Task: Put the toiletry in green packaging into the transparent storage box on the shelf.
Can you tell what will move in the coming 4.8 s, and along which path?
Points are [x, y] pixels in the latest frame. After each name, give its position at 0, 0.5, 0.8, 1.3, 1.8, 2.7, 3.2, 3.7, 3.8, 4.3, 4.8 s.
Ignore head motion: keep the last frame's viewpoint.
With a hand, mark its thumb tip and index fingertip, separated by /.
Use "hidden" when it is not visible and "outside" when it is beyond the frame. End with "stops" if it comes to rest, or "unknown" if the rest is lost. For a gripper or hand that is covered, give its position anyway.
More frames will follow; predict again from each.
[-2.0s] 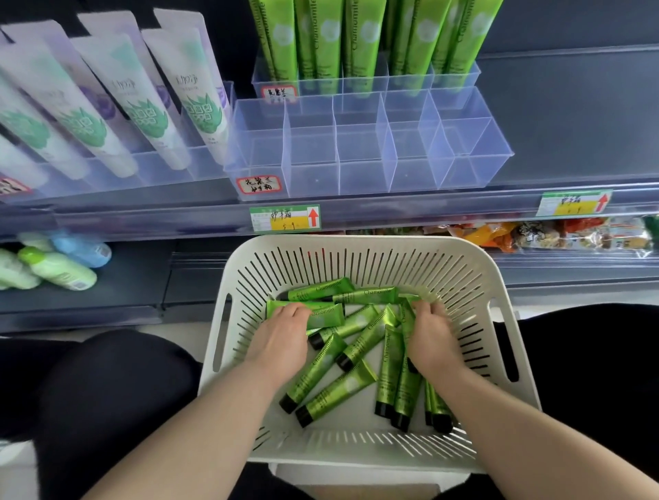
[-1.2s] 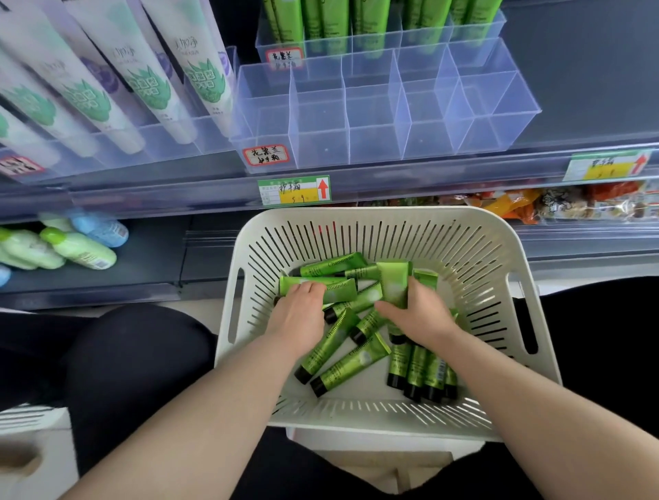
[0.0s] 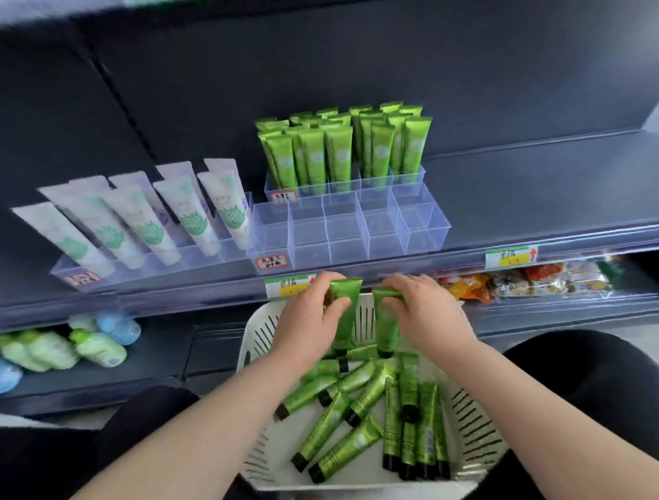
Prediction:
green tube with black cap: [386, 323] [443, 178] [449, 164] [437, 153] [419, 176] [428, 172] stops
green tube with black cap: [343, 314] [379, 161] [408, 155] [405, 172] stops
green tube with black cap: [321, 430] [321, 430] [321, 430] [321, 430] [321, 430] [321, 430] [321, 430] [321, 430] [321, 430] [321, 430] [341, 413]
green tube with black cap: [370, 395] [370, 395] [370, 395] [370, 395] [370, 395] [370, 395] [370, 395] [370, 395] [370, 395] [360, 397] [379, 382]
left hand: [348, 297]/[345, 282] [367, 134]/[364, 107] [399, 121]/[405, 109] [395, 140]/[412, 128] [364, 163]/[379, 139] [338, 261]/[348, 244] [324, 367]/[338, 353] [317, 384]/[327, 369] [318, 383]/[328, 369] [316, 383]/[326, 370] [327, 410]/[327, 399]
right hand: [384, 297]/[381, 286] [472, 129]/[456, 121] [476, 115]/[461, 108] [460, 106]/[448, 98] [429, 142]/[417, 135] [392, 263]/[379, 249] [387, 356]/[371, 341] [393, 387]/[372, 360] [392, 386]/[373, 361] [390, 376]/[374, 371] [385, 376]/[379, 369]

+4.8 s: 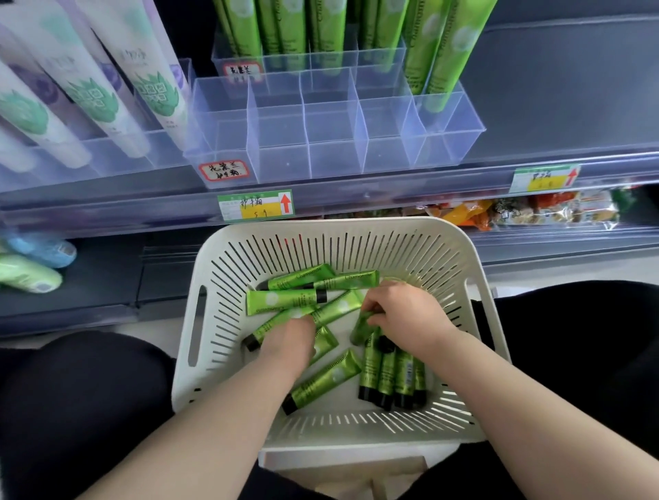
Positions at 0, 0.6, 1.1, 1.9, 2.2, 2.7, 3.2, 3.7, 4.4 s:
green tube with black cap: [317, 346] [318, 326] [332, 237] outside [378, 35] [367, 43] stops
green tube with black cap: [364, 326] [363, 317] [389, 251] [482, 22] [475, 18] outside [389, 53] [398, 48] [398, 48]
green tube with black cap: [387, 340] [387, 340] [387, 340] [387, 340] [387, 340] [387, 340] [387, 340] [387, 340] [387, 317]
left hand: [302, 344]/[302, 333] [317, 329]/[314, 322] [335, 213]/[335, 197] outside outside outside [335, 45]/[338, 20] [331, 100]/[339, 72] [326, 334]/[326, 323]
right hand: [369, 316]/[364, 309] [365, 301]/[357, 293] [401, 221]/[391, 211] outside outside outside [412, 1]/outside [412, 51]/[386, 4] [393, 318]/[370, 298]

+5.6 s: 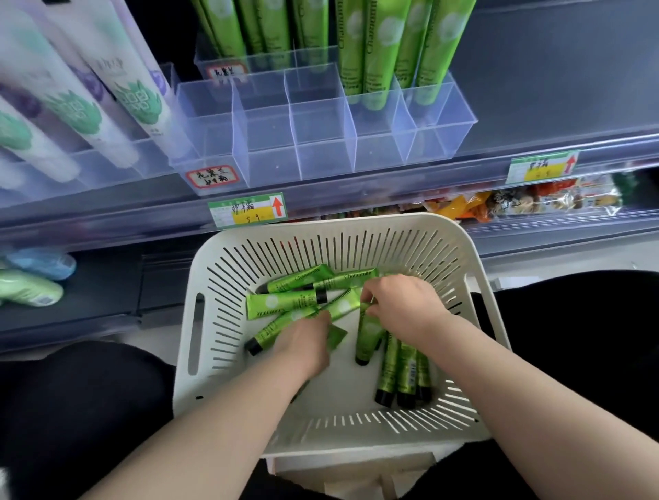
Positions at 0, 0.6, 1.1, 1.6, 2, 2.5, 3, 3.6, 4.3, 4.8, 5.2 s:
green tube with black cap: [327, 342] [305, 245] [277, 16] [298, 18] [297, 43] [288, 45] stops
green tube with black cap: [369, 333] [375, 243] [393, 56] [382, 49] [362, 39] [324, 36] [314, 63] stops
green tube with black cap: [388, 369] [388, 369] [388, 369] [388, 369] [388, 369] [388, 369] [388, 369] [388, 369] [388, 369] [366, 322] [373, 302]
left hand: [323, 340]/[327, 321] [306, 202]/[307, 190] outside outside outside [254, 4]/outside [261, 47]/[265, 17] [313, 226]/[321, 215] [305, 315]/[316, 307] [313, 326]/[319, 318] [319, 324]/[328, 311]
right hand: [367, 300]/[362, 293] [375, 202]/[358, 198] outside outside outside outside outside [385, 229]/[369, 215] [380, 331]/[362, 328] [372, 343]/[383, 296] [383, 304]/[372, 283]

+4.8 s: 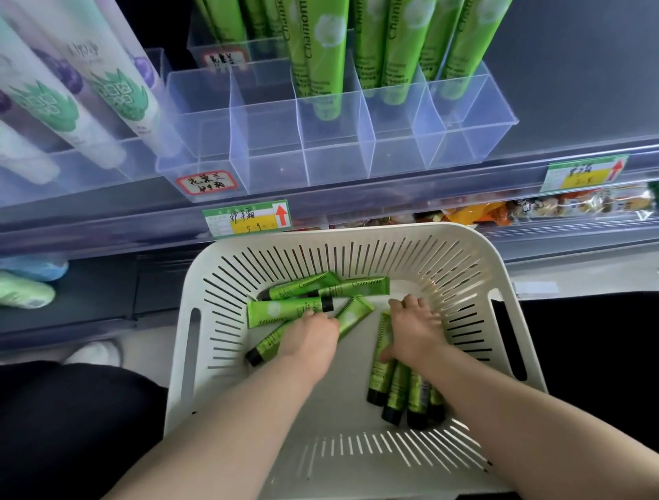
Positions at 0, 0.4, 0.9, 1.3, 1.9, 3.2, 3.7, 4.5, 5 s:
green tube with black cap: [348, 316] [356, 321] [348, 312] [327, 294] [211, 16] [239, 36] [234, 41] stops
green tube with black cap: [382, 359] [387, 347] [392, 320] [385, 312] [366, 52] outside [270, 55] stops
left hand: [318, 338]/[324, 329] [324, 336]/[334, 321] [354, 323]/[343, 319] [339, 277]/[327, 272] outside outside [151, 19]/outside [276, 245]/[291, 236] [274, 336]/[285, 334]
right hand: [380, 357]/[393, 306] [393, 317]/[382, 294] [388, 293]/[384, 280] [387, 270]/[373, 257] outside outside outside [365, 262]/[343, 246] [384, 318]/[363, 286]

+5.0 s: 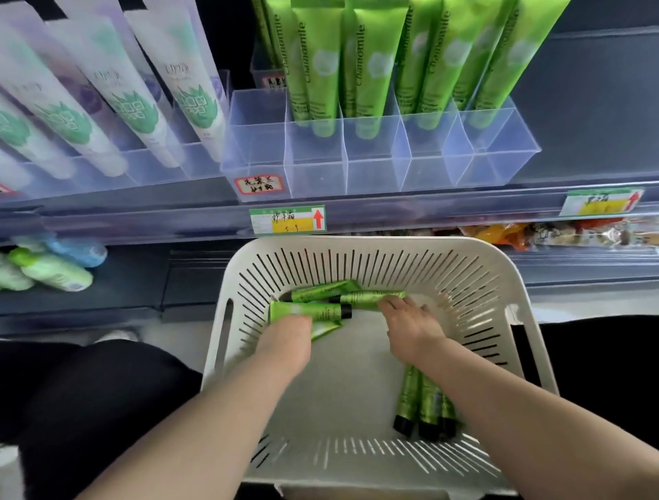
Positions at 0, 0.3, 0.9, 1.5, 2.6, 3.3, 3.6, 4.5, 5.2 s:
green tube with black cap: [317, 331] [318, 339] [333, 357] [327, 328] [255, 64] [240, 60] [233, 57] [233, 57] hidden
green tube with black cap: [369, 299] [363, 309] [374, 322] [386, 308] [335, 69] [257, 21] [259, 64] [262, 83] [262, 83]
green tube with black cap: [309, 311] [309, 311] [309, 311] [309, 311] [309, 311] [309, 311] [309, 311] [309, 311] [310, 330]
left hand: [294, 335]/[304, 335] [296, 348]/[295, 346] [326, 368]/[322, 345] [327, 303]/[331, 296] outside outside outside [289, 228]/[312, 224] [286, 321]/[296, 313]
right hand: [400, 327]/[381, 296] [398, 332]/[381, 308] [393, 333]/[403, 326] [394, 287]/[390, 269] outside outside outside [375, 238]/[357, 223] [335, 339]/[318, 322]

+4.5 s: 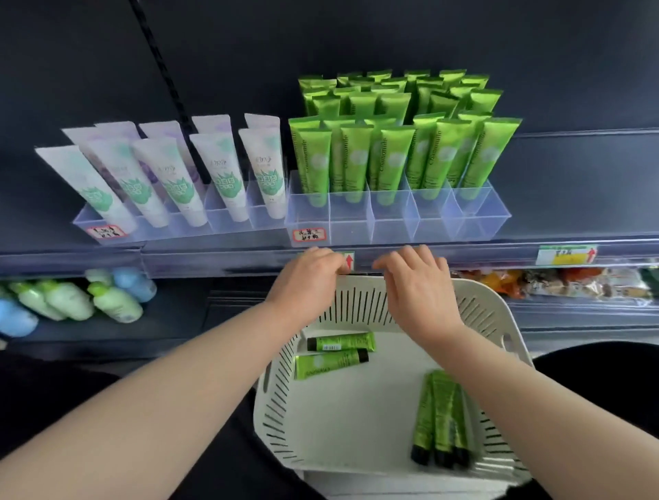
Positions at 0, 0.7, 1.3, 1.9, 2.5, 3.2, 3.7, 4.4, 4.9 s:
green tube with black cap: [331, 362] [334, 365] [364, 381] [400, 342] [419, 332] [530, 165] [488, 183] [488, 176] [499, 176]
green tube with black cap: [342, 342] [342, 342] [349, 338] [335, 359] [352, 358] [463, 165] [463, 174] [454, 184] [452, 182]
left hand: [330, 268]/[346, 266] [314, 353]/[322, 347] [320, 343]/[336, 334] [342, 361]/[353, 348] [363, 340]/[361, 337] [459, 129]/[468, 102] [466, 148]/[477, 128] [459, 153]/[461, 129] [443, 214]/[458, 203]
right hand: [395, 278]/[381, 266] [356, 372]/[340, 358] [380, 383]/[366, 361] [393, 341]/[400, 336] [413, 314]/[412, 305] [562, 125]/[548, 110] [509, 149]/[496, 136] [516, 155]/[506, 117] [491, 274]/[477, 244]

